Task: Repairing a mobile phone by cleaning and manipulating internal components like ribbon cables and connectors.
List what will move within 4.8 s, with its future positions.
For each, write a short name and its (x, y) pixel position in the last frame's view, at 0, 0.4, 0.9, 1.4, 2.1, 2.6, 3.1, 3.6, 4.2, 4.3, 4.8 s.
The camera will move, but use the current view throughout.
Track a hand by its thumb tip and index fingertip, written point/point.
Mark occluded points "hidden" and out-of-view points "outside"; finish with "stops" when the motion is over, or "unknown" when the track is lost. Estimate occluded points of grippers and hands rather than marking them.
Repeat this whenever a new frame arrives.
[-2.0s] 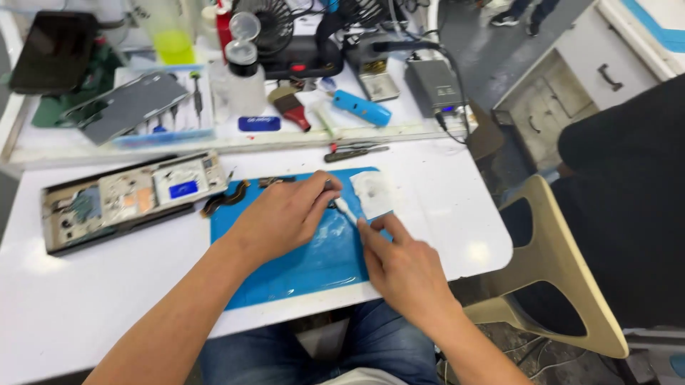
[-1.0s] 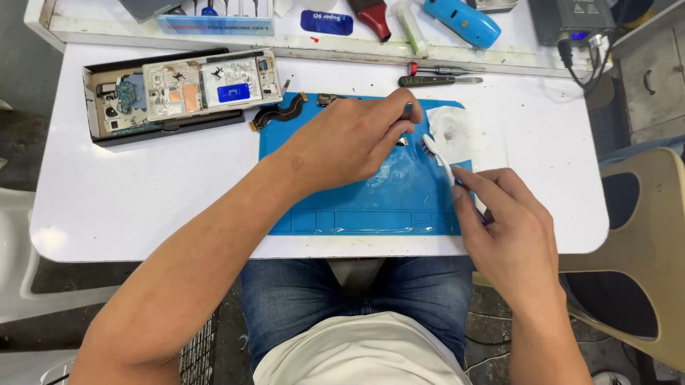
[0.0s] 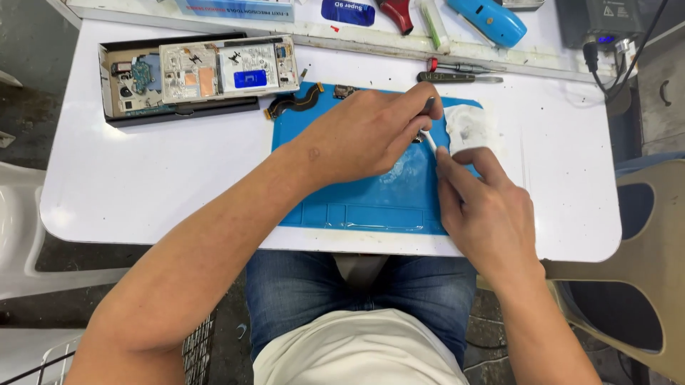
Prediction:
white and purple toothbrush: (437, 153) (434, 171) (482, 159) (449, 91) (524, 52) (543, 65) (534, 78) (538, 75) (538, 72) (538, 72) (524, 35)
metal tweezers: (428, 106) (427, 104) (410, 81) (362, 117) (358, 66) (375, 91) (379, 92) (375, 84) (376, 83) (376, 83) (369, 60)
black ribbon flex cable: (416, 139) (409, 138) (401, 137) (393, 140) (429, 75) (431, 116) (429, 122) (421, 116) (422, 116) (419, 120) (411, 105)
left hand: (425, 124)/(433, 117) (425, 125)/(429, 119) (412, 91)/(429, 84) (377, 165)/(352, 141) (405, 95)/(386, 80) (451, 100)/(439, 95) (451, 92)/(449, 94) (451, 86)/(455, 84) (448, 85)/(451, 86) (448, 87)/(452, 87) (431, 63)/(429, 76)
right hand: (449, 177)/(436, 155) (446, 199)/(436, 176) (486, 172)/(479, 152) (435, 105)/(439, 116) (460, 70)/(461, 59) (469, 74)/(465, 66) (456, 88)/(456, 71) (461, 88)/(458, 68) (463, 89)/(457, 70) (464, 90)/(456, 70) (511, 45)/(508, 49)

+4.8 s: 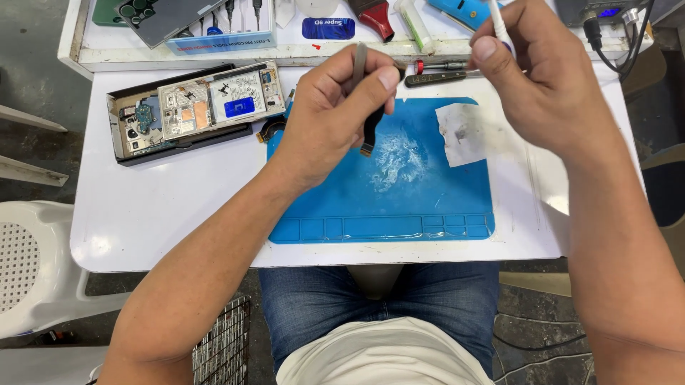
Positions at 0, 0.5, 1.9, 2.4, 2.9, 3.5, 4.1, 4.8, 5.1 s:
white and purple toothbrush: (500, 27) (475, 89) (475, 89) (475, 89) (475, 89) (475, 89) hidden hidden hidden
metal tweezers: (358, 70) (332, 47) (419, 107) stops
black ribbon flex cable: (374, 120) (362, 86) (385, 114) (399, 129) (392, 132) (439, 60) (428, 109) (421, 115) (421, 117)
tiny metal connector: hidden hidden hidden hidden hidden hidden (479, 44) (470, 59) (474, 52)
left hand: (389, 75)/(392, 87) (357, 47)/(358, 55) (411, 109)/(414, 106) (419, 127)/(423, 118) (421, 119)/(425, 116) (449, 61)/(464, 50) (446, 67)/(453, 51) (442, 75)/(449, 58) (444, 76)/(452, 56)
right hand: (481, 42)/(481, 45) (388, 135)/(384, 109) unknown

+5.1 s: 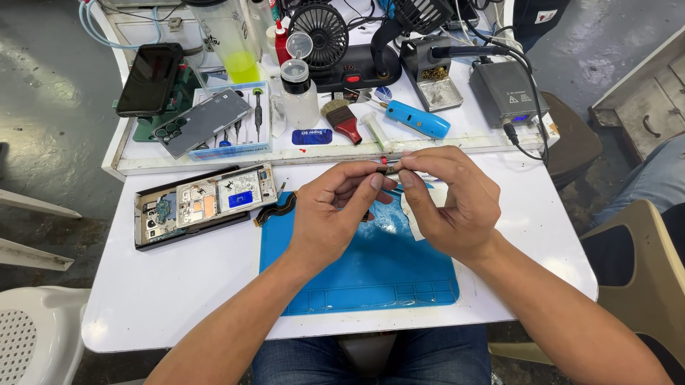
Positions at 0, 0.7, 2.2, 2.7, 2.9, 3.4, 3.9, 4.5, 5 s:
left hand: (381, 182)/(386, 169) (380, 183)/(388, 170) (380, 180)/(387, 171) (379, 181)/(386, 171) (380, 181)/(386, 171) (376, 178)/(383, 170) (374, 176)/(382, 168) (372, 175)/(380, 167) (370, 169)/(377, 160)

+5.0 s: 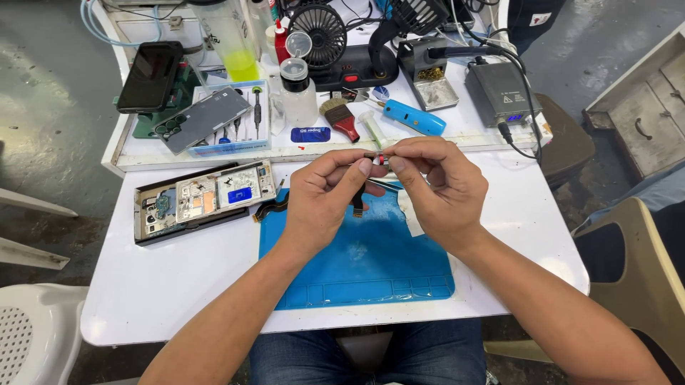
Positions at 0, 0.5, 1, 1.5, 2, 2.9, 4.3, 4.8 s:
black ribbon flex cable: (359, 198) (356, 200) (355, 200) (355, 202) (352, 210) (350, 213) (350, 203) (352, 201)
left hand: (368, 163)/(374, 154) (368, 165)/(376, 154) (369, 164)/(377, 155) (368, 168)/(377, 161) (369, 172)/(378, 169) (369, 176)/(377, 174) (365, 165)/(376, 160) (365, 165)/(376, 158)
right hand: (396, 159)/(397, 152) (384, 165)/(385, 157) (384, 163)/(386, 156) (387, 158)/(387, 149) (385, 158)/(380, 148) (386, 158)/(383, 146) (383, 167)/(386, 161) (382, 166)/(386, 160)

